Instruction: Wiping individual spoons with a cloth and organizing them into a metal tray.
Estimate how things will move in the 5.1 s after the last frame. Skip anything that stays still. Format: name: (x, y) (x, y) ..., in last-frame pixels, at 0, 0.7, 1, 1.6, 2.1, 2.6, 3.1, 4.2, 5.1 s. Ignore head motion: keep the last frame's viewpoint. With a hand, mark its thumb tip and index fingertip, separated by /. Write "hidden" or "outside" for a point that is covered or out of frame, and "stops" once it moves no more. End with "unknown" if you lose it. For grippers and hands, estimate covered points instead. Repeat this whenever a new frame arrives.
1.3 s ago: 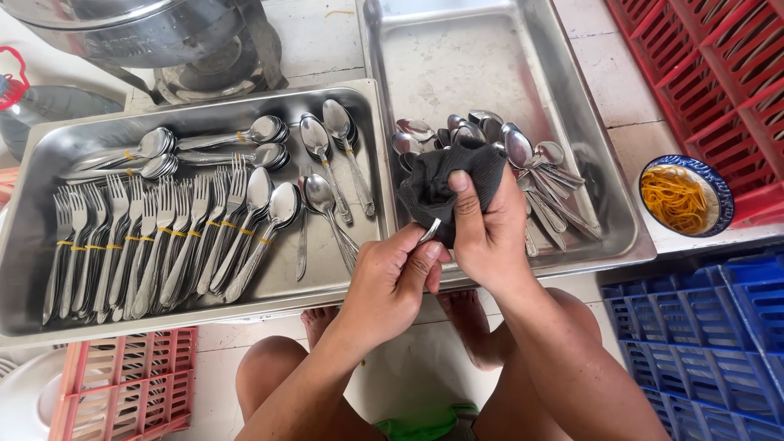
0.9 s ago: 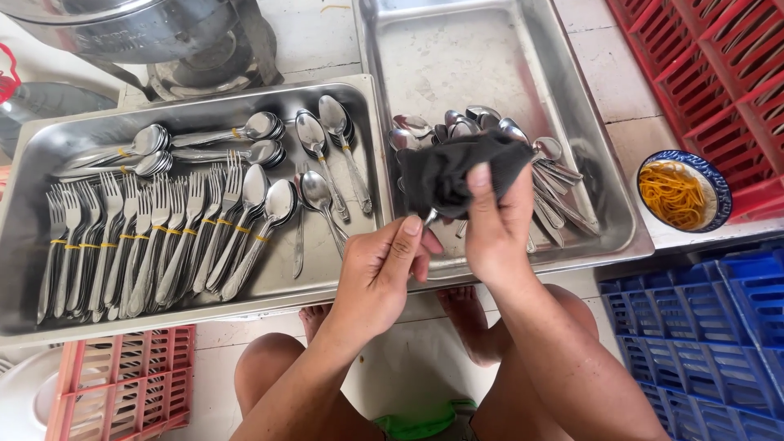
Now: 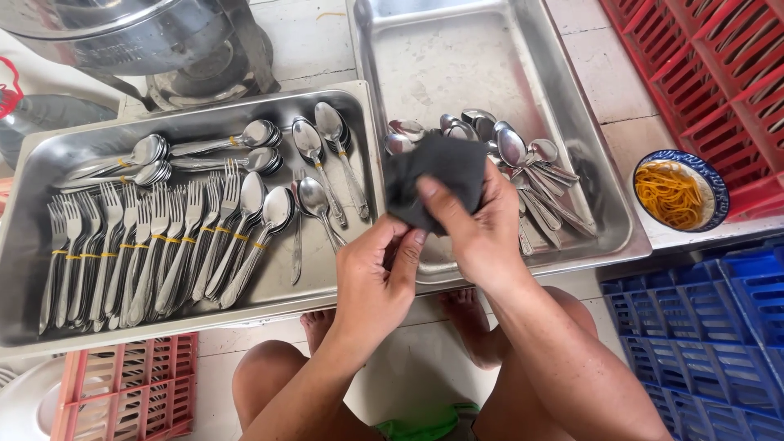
dark grey cloth: (436, 179) (469, 163) (467, 162) (473, 180) (454, 188) (441, 174) (427, 198) (390, 215) (397, 227)
steel spoon: hidden (437, 212) (432, 211) (431, 221) (415, 229) (419, 202) (428, 198) (403, 174) (375, 199)
left hand: (414, 228)/(420, 249) (424, 233)/(422, 255) (421, 232)/(419, 254) (419, 234)/(416, 256) (418, 234)/(415, 255) (407, 231)/(421, 242) (398, 235)/(412, 253) (408, 230)/(405, 239) (376, 207)/(384, 199)
right hand: (423, 169)/(433, 167) (481, 143)/(450, 181) (488, 154)/(454, 176) (487, 184)/(463, 178) (477, 184)/(465, 172) (449, 178)/(447, 159) (432, 191)/(432, 198) (397, 211)/(405, 229) (389, 238)/(391, 242)

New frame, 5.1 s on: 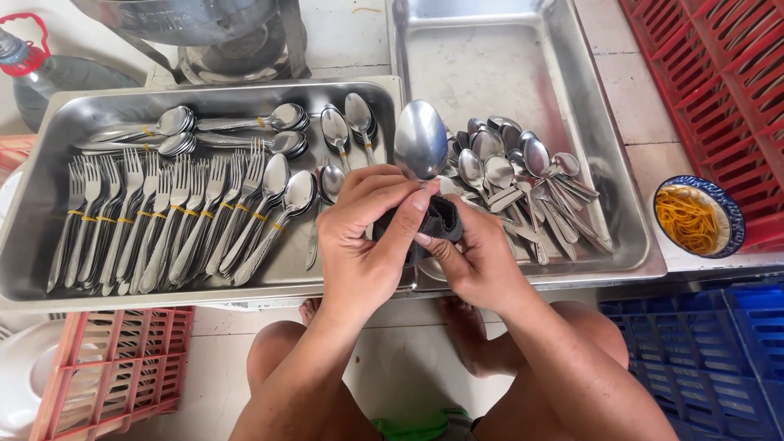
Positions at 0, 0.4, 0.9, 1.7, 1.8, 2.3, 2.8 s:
dark grey cloth: (431, 220) (434, 233) (532, 174) (443, 204) (460, 206) (466, 215) (528, 172)
steel spoon: (418, 190) (408, 168) (466, 206) (445, 199) (445, 200) (464, 214) (478, 220)
left hand: (424, 195)/(432, 188) (401, 174)/(415, 171) (453, 214)/(469, 219) (433, 218)/(441, 229) (428, 228)/(437, 238) (437, 231)/(452, 245) (463, 222)/(474, 235)
right hand: (422, 230)/(424, 235) (436, 242)/(423, 222) (573, 185)/(531, 154) (449, 208)/(454, 192) (479, 200)/(466, 206) (460, 212)/(476, 198) (555, 162)/(515, 173)

